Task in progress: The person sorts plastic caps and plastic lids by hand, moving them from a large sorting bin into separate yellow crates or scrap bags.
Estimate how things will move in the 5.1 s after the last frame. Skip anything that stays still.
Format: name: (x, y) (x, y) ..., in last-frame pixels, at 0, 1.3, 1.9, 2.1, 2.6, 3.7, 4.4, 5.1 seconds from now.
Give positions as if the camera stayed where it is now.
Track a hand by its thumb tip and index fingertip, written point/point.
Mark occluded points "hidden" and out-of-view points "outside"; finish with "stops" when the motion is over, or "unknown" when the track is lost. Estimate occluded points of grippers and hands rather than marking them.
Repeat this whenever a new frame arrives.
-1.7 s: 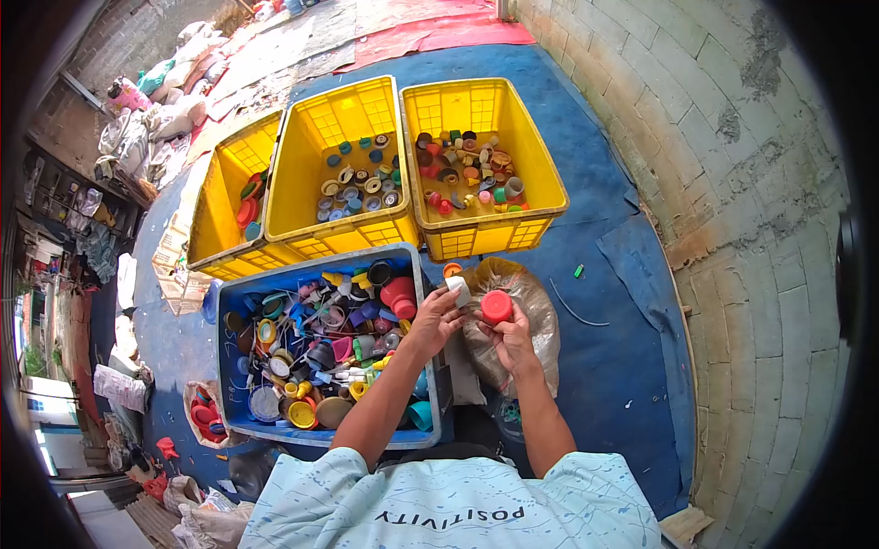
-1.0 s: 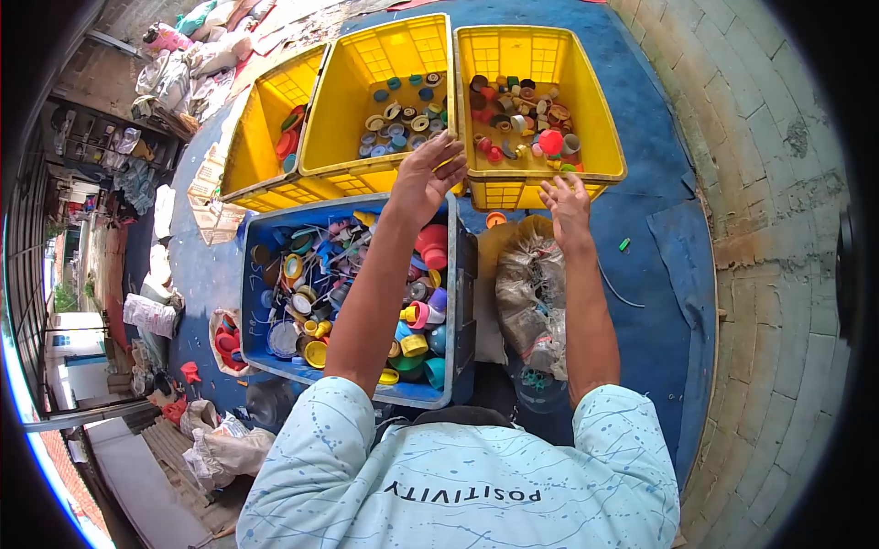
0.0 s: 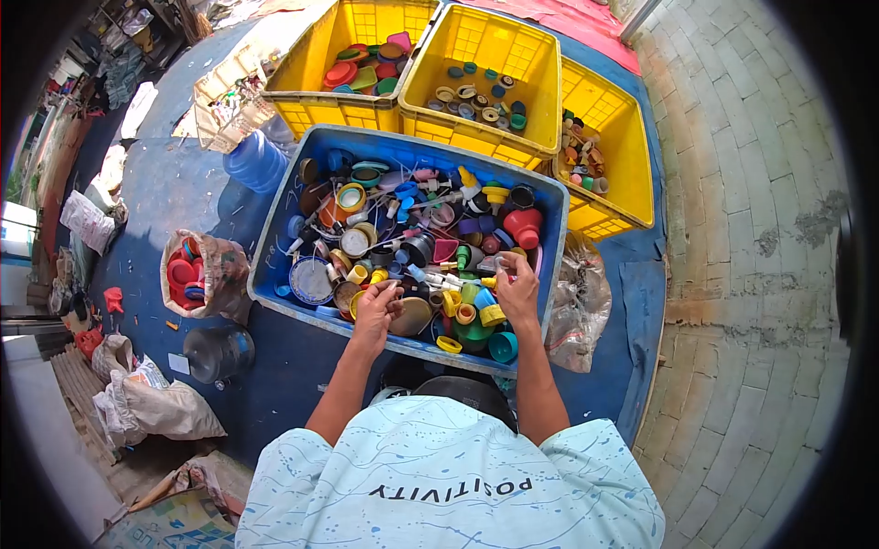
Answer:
lime green pump dispenser: hidden hidden hidden hidden hidden (435, 258) (432, 259) (448, 276)
white pump dispenser: hidden hidden hidden hidden hidden (469, 299) (484, 286) (492, 288)
yellow pump dispenser: (488, 281) (488, 281) (512, 272) (513, 262) hidden hidden hidden hidden
light blue plastic cap: (485, 299) (485, 299) (490, 302) (492, 303) (496, 305) (344, 256) stops
left hand: (391, 284)/(393, 283) (381, 285)/(382, 283) (439, 288)/(433, 286) (471, 314)/(459, 313) (505, 342)/(516, 331) (420, 293)/(413, 275) (457, 271)/(447, 292) (443, 299)/(453, 309)
right hand: (502, 270)/(504, 255) (437, 296)/(440, 295) (499, 293)/(503, 292) (504, 278)/(508, 278) (519, 265)/(519, 270) (493, 272)/(491, 273) (506, 301)/(503, 296) (501, 310)/(494, 306)

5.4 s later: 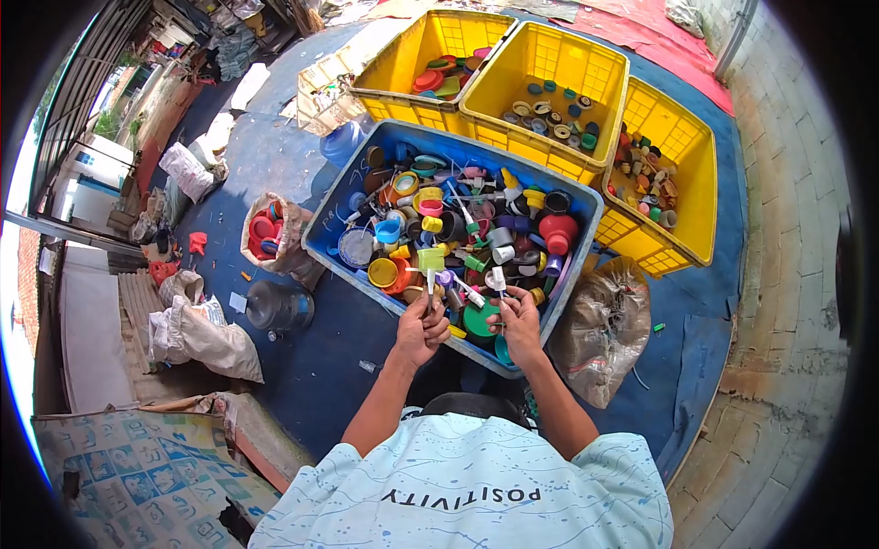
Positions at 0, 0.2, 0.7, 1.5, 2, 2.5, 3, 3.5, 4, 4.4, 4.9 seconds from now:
lime green pump dispenser: (431, 265) (416, 267) (321, 342) (239, 314) (210, 225) (233, 153) (242, 137) (284, 86) (303, 72) hidden hidden
white pump dispenser: (496, 280) (488, 287) (348, 340) (250, 286) (230, 202) (246, 139) (273, 115) (316, 73) (316, 68) hidden hidden
left hand: (422, 291)/(436, 305) (407, 295)/(419, 313) (319, 362)/(324, 384) (243, 322)/(256, 320) (212, 234)/(222, 229) (231, 166)/(237, 161) (244, 145)/(247, 143) (288, 89)/(291, 89) (308, 74)/(311, 76) (299, 88)/(302, 92) (281, 119)/(282, 122)
right hand: (503, 303)/(504, 293) (492, 310)/(491, 302) (349, 352)/(345, 351) (254, 299)/(254, 299) (233, 210)/(235, 209) (247, 147)/(249, 148) (275, 121)/(276, 122) (317, 77)/(319, 78) (317, 68)/(320, 70) (319, 75)/(327, 73) (301, 110)/(307, 107)

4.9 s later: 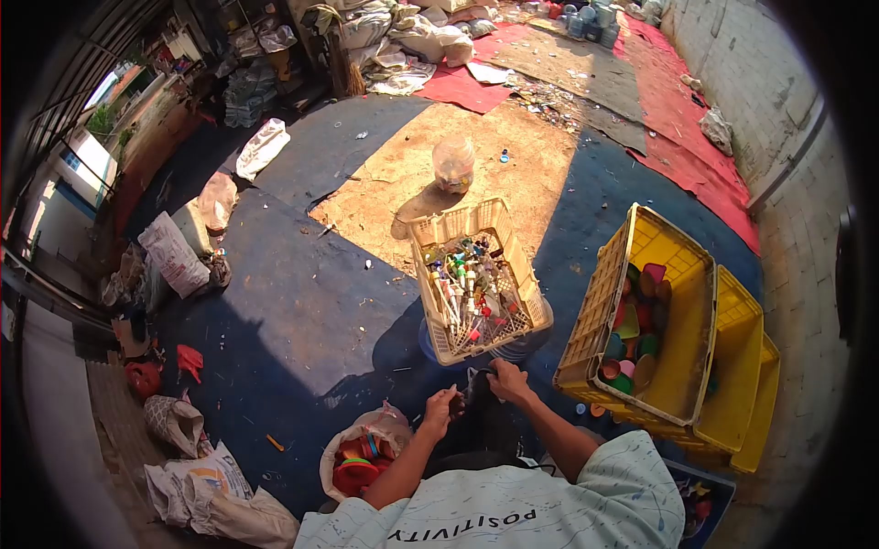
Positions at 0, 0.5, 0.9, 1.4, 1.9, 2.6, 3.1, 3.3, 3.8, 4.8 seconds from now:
round yellow lid: outside outside outside outside outside outside outside outside outside (453, 532)
left hand: (453, 387)/(457, 395) (444, 482)/(439, 494) (483, 520)/(475, 528) outside outside outside outside outside outside outside
right hand: (490, 377)/(494, 365) (486, 503)/(494, 492) outside outside outside outside outside outside outside outside

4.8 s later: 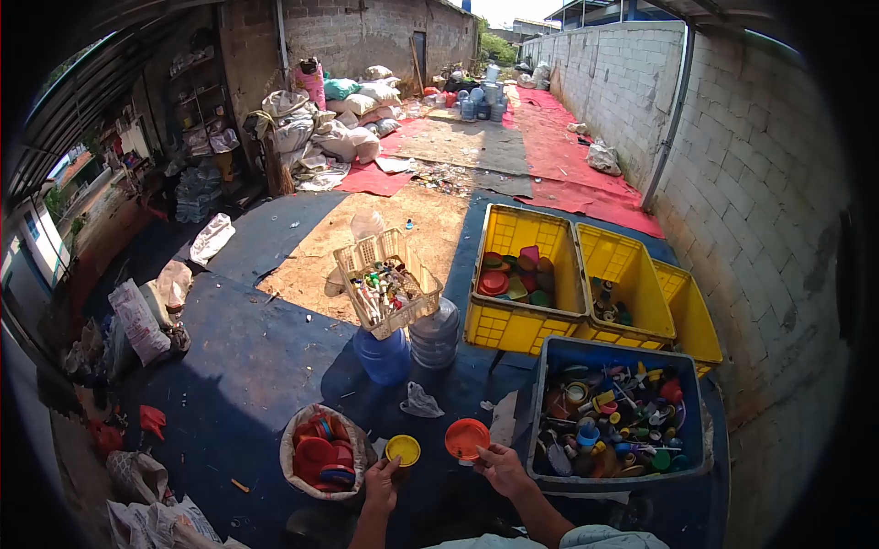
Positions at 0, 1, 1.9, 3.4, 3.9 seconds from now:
round yellow lid: (402, 450) (475, 330) (505, 288) stops
round orange lid: (467, 439) (519, 305) hidden hidden hidden
left hand: (396, 458)/(398, 456) (481, 294)/(480, 299) (503, 254)/(505, 262) (627, 470)/(623, 473) (651, 432)/(648, 435)
right hand: (481, 447)/(479, 446) (521, 311)/(524, 313) (518, 281)/(522, 289) (577, 528)/(577, 528) (685, 472)/(687, 471)

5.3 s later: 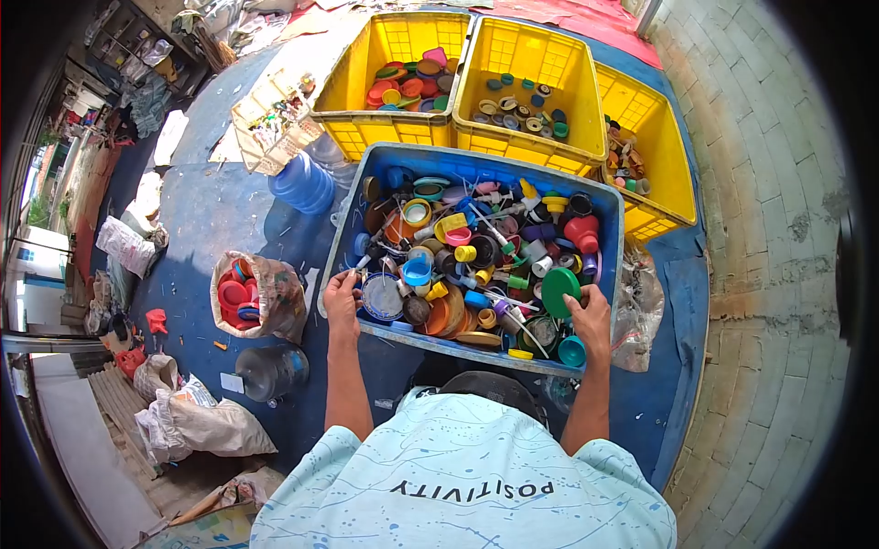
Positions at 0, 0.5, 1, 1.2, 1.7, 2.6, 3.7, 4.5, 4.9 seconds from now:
large green lid: (560, 292) (504, 279) (501, 293) (513, 296) (451, 324) (246, 295) (359, 92) (402, 38) hidden
gray lid with blue rim: (382, 296) (386, 297) (389, 292) (398, 294) (361, 347) (219, 328) (323, 90) (368, 36) hidden
left hand: (352, 272)/(353, 272) (378, 289)/(360, 294) (378, 292)/(370, 294) (382, 304)/(379, 302) (357, 368)/(353, 356) (211, 338)/(213, 333) (308, 87)/(312, 88) (359, 35)/(360, 36) (362, 44)/(367, 55)
right hand: (564, 298)/(574, 296) (516, 287)/(523, 283) (515, 305)/(520, 300) (525, 318)/(526, 304) (453, 353)/(457, 334) (238, 300)/(250, 289) (343, 89)/(357, 94) (396, 33)/(407, 39) (393, 46)/(409, 56)

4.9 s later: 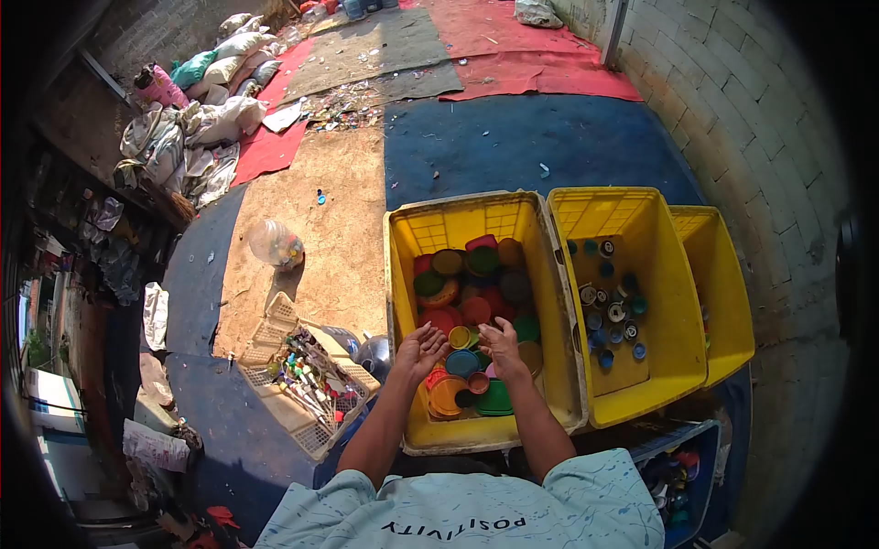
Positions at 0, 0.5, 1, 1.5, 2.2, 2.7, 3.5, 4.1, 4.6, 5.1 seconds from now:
small yellow spray nozzle: hidden hidden hidden hidden hidden hidden hidden (629, 532) outside outside
left hand: (427, 323)/(434, 328) (421, 446)/(425, 447) (426, 521)/(426, 524) outside outside (619, 539)/(608, 532) (635, 521)/(621, 525) (634, 536)/(619, 535) outside outside
right hand: (481, 325)/(495, 318) (486, 450)/(490, 443) outside outside outside outside (718, 510)/(719, 504) (679, 530)/(681, 523) (626, 538)/(627, 530) (615, 529)/(614, 521)

